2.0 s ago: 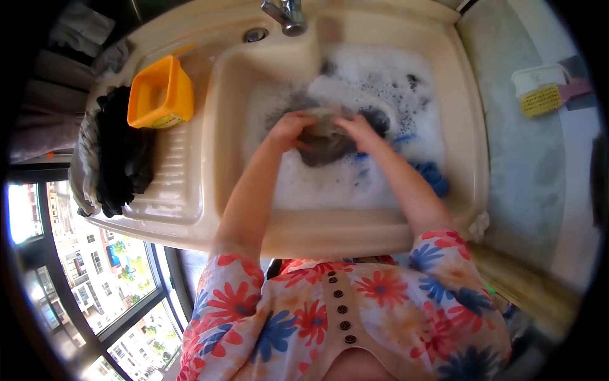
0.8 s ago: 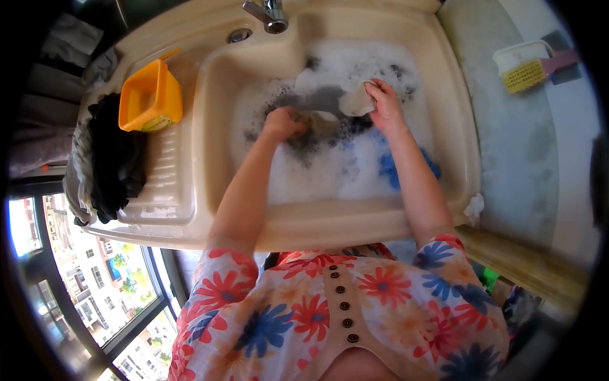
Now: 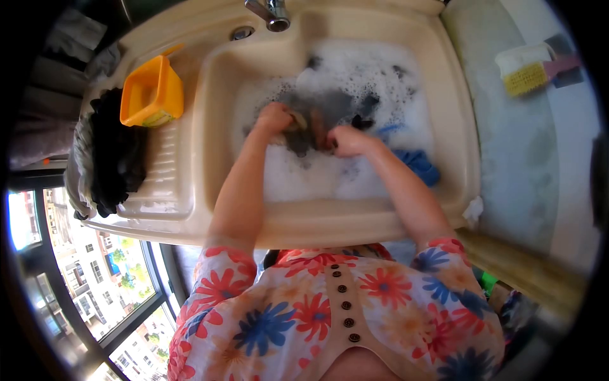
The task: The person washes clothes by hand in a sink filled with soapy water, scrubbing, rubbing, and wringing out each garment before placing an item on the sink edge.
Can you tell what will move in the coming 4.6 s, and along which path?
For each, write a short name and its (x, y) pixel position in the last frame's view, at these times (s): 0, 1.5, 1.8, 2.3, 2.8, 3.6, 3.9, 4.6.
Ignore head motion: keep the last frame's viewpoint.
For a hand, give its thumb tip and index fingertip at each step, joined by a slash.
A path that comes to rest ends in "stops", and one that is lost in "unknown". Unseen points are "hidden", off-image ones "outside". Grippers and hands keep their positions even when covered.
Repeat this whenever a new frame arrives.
beige sock: hidden (357, 104) (341, 123) (333, 132) (370, 141) (339, 129) (311, 138) (345, 105)
pink sock: (318, 126) (309, 124) (315, 118) (318, 120) (357, 131) (306, 114) (299, 105) (311, 93)
left hand: (295, 119)/(292, 116) (304, 106)/(306, 103) (325, 101)/(328, 99) (308, 87)/(310, 78) (270, 137)/(267, 129) (291, 97)/(291, 86) (281, 98)/(279, 87) (281, 114)/(284, 114)
right hand: (337, 152)/(330, 144) (356, 90)/(351, 91) (335, 94)/(326, 98) (331, 95)/(330, 107) (367, 106)/(374, 121) (335, 98)/(330, 100) (302, 113)/(300, 109) (340, 72)/(338, 73)

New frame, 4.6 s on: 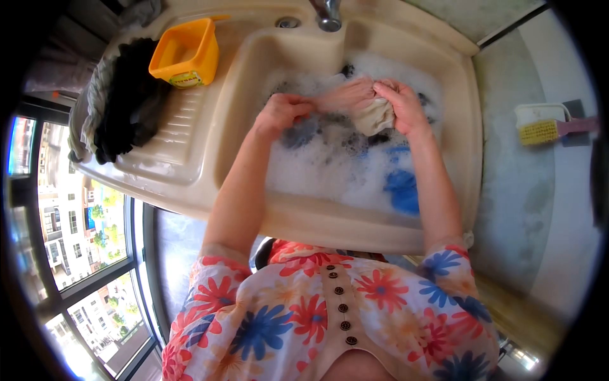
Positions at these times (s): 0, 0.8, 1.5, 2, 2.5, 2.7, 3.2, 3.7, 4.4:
beige sock: (373, 116) (341, 118) (318, 120) (330, 124) (326, 119) (325, 118) (329, 116) (335, 114) hidden
pink sock: (343, 97) (326, 101) (327, 106) (328, 110) (323, 108) (321, 107) (322, 107) (324, 106) hidden
left hand: (310, 108)/(312, 110) (327, 95)/(338, 118) (312, 107)/(323, 102) (307, 99)/(311, 105) (313, 103)/(318, 103) (299, 93)/(302, 93) (328, 96)/(347, 107) (327, 83)/(347, 101) (342, 119)/(330, 110)
right hand: (376, 86)/(374, 86) (334, 123)/(334, 112) (287, 137)/(289, 130) (347, 112)/(350, 116) (313, 103)/(316, 105) (345, 99)/(347, 103) (319, 122)/(323, 122) (337, 87)/(334, 89) (335, 91)/(333, 84)

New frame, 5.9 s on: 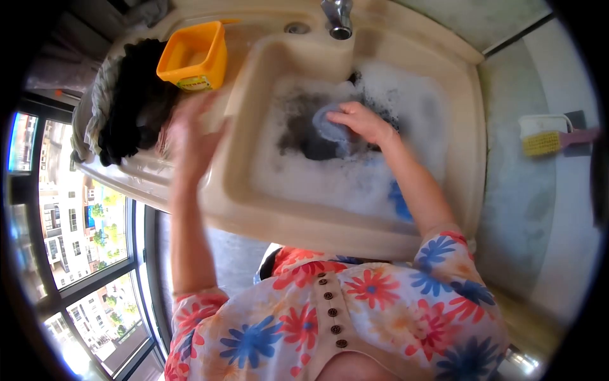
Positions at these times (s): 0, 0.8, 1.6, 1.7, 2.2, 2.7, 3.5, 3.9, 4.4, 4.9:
light blue sock: (330, 125) (292, 123) (389, 136) (393, 143) (394, 147) (394, 144) (361, 148) (355, 141) (348, 122) (344, 123)
gray sock with dark cuff: hidden hidden (306, 123) (305, 129) (337, 129) (343, 128) (353, 127) (346, 121) (339, 124) (338, 139)
left hand: (228, 125)/(215, 95) (302, 103)/(312, 103) (305, 133)/(293, 129) (312, 151)/(300, 148) (339, 111)/(334, 116) (344, 110)/(354, 107) (349, 136)/(344, 130) (334, 120)/(331, 112) (338, 111)/(337, 123) (336, 110)/(337, 121)
right hand: (328, 115)/(323, 120) (296, 125)/(297, 117) (404, 115)/(403, 129) (407, 126)/(406, 140) (408, 131)/(407, 145) (404, 124)/(394, 133) (358, 135)/(353, 121) (355, 123)/(359, 108) (350, 119)/(347, 107) (351, 118)/(349, 111)

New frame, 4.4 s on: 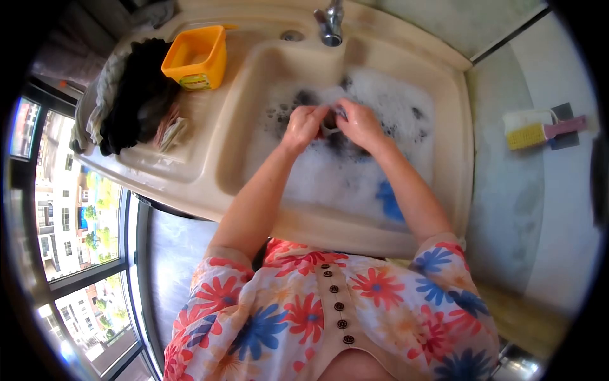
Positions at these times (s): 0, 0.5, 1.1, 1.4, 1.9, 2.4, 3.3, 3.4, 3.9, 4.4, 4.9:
light blue sock: (337, 122) (333, 123) (338, 140) (335, 140) (341, 142) (345, 124) (340, 136) (340, 135) (342, 140) (345, 128) (348, 130)
gray sock with dark cuff: (328, 124) (327, 138) (328, 141) (329, 134) (330, 133) (347, 148) (332, 137) (332, 136) (329, 135) (333, 156) (328, 148)
left hand: (327, 111)/(326, 123) (326, 111)/(326, 122) (326, 126)/(328, 120) (322, 122)/(327, 121) (323, 117)/(325, 114) (337, 144)/(334, 142) (331, 130)/(333, 120) (332, 134)/(335, 122) (325, 123)/(332, 117) (343, 139)/(332, 131) (341, 128)/(334, 129)
right hand: (339, 119)/(336, 108) (339, 118)/(337, 111) (338, 132)/(341, 128) (348, 133)/(344, 124) (343, 126)/(338, 120) (341, 131)/(336, 120) (341, 147)/(342, 134) (341, 148)/(342, 135) (343, 143)/(338, 129) (351, 134)/(345, 116) (355, 127)/(354, 122)

